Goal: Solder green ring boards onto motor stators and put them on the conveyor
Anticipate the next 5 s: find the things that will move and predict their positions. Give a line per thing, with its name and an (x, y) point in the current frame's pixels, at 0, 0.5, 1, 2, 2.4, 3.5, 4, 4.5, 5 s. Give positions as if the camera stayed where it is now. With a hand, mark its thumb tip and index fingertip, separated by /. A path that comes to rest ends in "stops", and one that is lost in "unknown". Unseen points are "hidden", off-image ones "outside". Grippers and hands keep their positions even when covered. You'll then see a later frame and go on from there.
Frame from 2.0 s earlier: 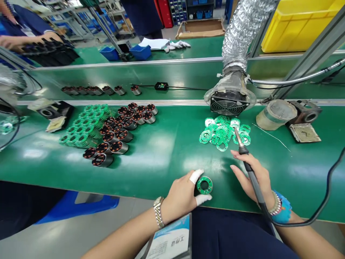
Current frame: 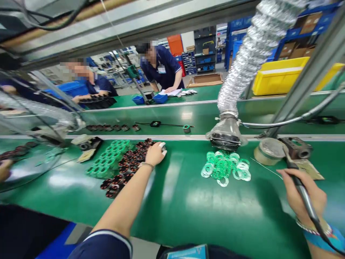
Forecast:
soldering iron: (299, 186) outside (308, 204) (227, 210) (221, 188) (213, 230) (217, 224) (242, 222) (240, 218)
copper-wound motor stator: hidden (149, 180) (165, 207) (186, 221) (187, 222) (181, 224) (188, 227) (188, 210) (188, 208)
green ring circuit board: hidden hidden hidden hidden hidden (204, 221) (209, 206) stops
left hand: (163, 151)/(163, 144) (155, 178)/(151, 166) (172, 206)/(170, 201) (189, 228)/(188, 204) (188, 229)/(187, 200) (193, 228)/(186, 209) (193, 226)/(198, 212) (194, 215)/(195, 198) (195, 215)/(195, 198)
right hand: (278, 173)/(281, 171) (338, 186)/(331, 181) (291, 195)/(287, 186) (220, 206)/(217, 201) (216, 182)/(211, 179) (201, 229)/(198, 223) (209, 218)/(204, 214) (227, 218)/(222, 214) (224, 217)/(219, 212)

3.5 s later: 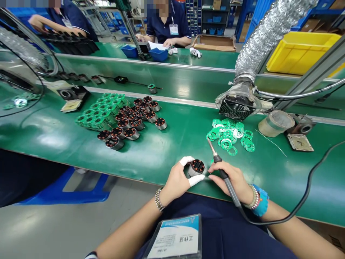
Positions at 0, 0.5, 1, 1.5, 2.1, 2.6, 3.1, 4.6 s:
soldering iron: (224, 176) (226, 174) (248, 174) (246, 171) (246, 171) (249, 171) (307, 144) (234, 162)
copper-wound motor stator: (196, 168) (201, 172) (199, 162) (199, 161) (199, 162) (199, 162) (200, 162) (205, 166)
green ring circuit board: (209, 173) (213, 164) (215, 164) (215, 164) (215, 164) (215, 164) (215, 164) (220, 164)
left hand: (203, 176)/(195, 162) (201, 176)/(207, 165) (202, 168)/(204, 155) (202, 168)/(204, 155) (201, 168)/(204, 155) (201, 168)/(204, 155) (200, 168)/(205, 156) (212, 176)/(208, 160)
right hand: (212, 175)/(211, 170) (217, 170)/(214, 166) (234, 171)/(230, 167) (231, 170)/(226, 167) (231, 170)/(227, 166) (237, 169)/(232, 164) (292, 139)/(296, 130) (221, 169)/(223, 155)

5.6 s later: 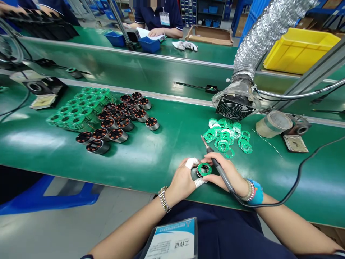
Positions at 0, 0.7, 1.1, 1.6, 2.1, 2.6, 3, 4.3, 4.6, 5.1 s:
soldering iron: (218, 167) (225, 171) (223, 168) (223, 167) (226, 178) (224, 179) (221, 176) (219, 178) (220, 181) (239, 187)
green ring circuit board: (204, 170) (199, 170) (195, 170) (195, 171) (197, 170) (198, 171) (201, 171) (202, 173) stops
left hand: (207, 178)/(200, 165) (200, 176)/(199, 163) (199, 178)/(198, 162) (198, 179)/(197, 163) (200, 178)/(199, 162) (201, 179)/(200, 163) (195, 180)/(199, 164) (202, 173)/(197, 172) (199, 172)/(196, 170) (199, 173)/(195, 170)
right hand: (202, 180)/(204, 158) (213, 176)/(211, 161) (214, 173)/(213, 158) (212, 170)/(212, 155) (221, 174)/(214, 168) (217, 176)/(212, 169) (211, 176)/(207, 166) (207, 174)/(203, 169) (209, 179)/(205, 171) (224, 182)/(218, 178)

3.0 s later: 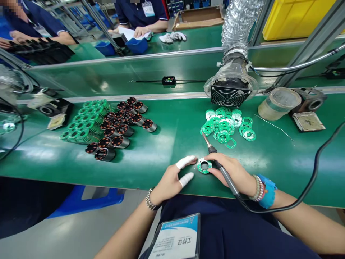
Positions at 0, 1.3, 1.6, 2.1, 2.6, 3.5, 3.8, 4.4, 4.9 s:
soldering iron: (221, 168) (218, 171) (220, 174) (236, 178) (237, 176) (218, 175) (209, 170) (230, 173) (239, 187)
left hand: (196, 175)/(198, 159) (200, 168)/(197, 167) (198, 167)/(196, 165) (198, 167)/(195, 165) (197, 167)/(194, 165) (201, 172)/(199, 172) (202, 172)/(198, 171) (200, 172)/(197, 172) (199, 172)/(197, 171)
right hand: (211, 169)/(205, 160) (206, 168)/(199, 163) (209, 173)/(202, 165) (222, 175)/(214, 172) (221, 173)/(213, 169) (206, 176)/(200, 163) (201, 167)/(193, 164) (217, 172)/(210, 166) (223, 184)/(213, 180)

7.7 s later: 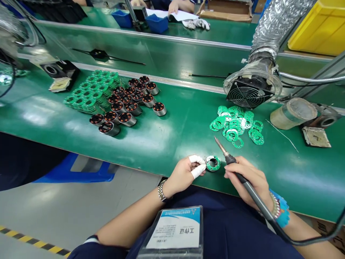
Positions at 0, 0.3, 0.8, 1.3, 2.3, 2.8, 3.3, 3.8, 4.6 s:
soldering iron: (242, 178) (256, 194) (253, 192) (272, 188) (232, 172) (229, 173) stops
left hand: (209, 167)/(205, 167) (207, 167)/(205, 168) (207, 166)/(205, 167) (207, 167)/(206, 167) (208, 164)/(205, 165) (206, 165)/(204, 169) (200, 168)/(204, 165) (204, 167)/(206, 162) (206, 166)/(204, 166)
right hand: (230, 174)/(224, 169) (239, 186)/(228, 181) (237, 186)/(226, 180) (253, 182)/(245, 175) (217, 169)/(217, 157) (217, 171)/(214, 164) stops

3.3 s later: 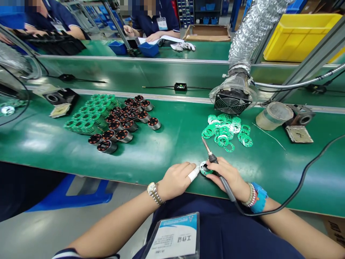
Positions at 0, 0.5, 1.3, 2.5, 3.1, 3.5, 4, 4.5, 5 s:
soldering iron: (221, 177) (221, 177) (221, 177) (222, 178) (231, 175) (221, 177) (219, 175) stops
left hand: (194, 175)/(199, 172) (198, 174)/(200, 168) (200, 173)/(198, 173) (200, 170)/(200, 173) (207, 178)/(208, 153) (205, 179)/(197, 153) (192, 175)/(200, 171) (197, 167)/(197, 176) (197, 170)/(197, 173)
right hand: (209, 176)/(206, 170) (209, 176)/(206, 170) (210, 175)/(206, 170) (210, 176)/(206, 171) (215, 175)/(217, 163) (207, 177)/(206, 165) (205, 175)/(204, 165) stops

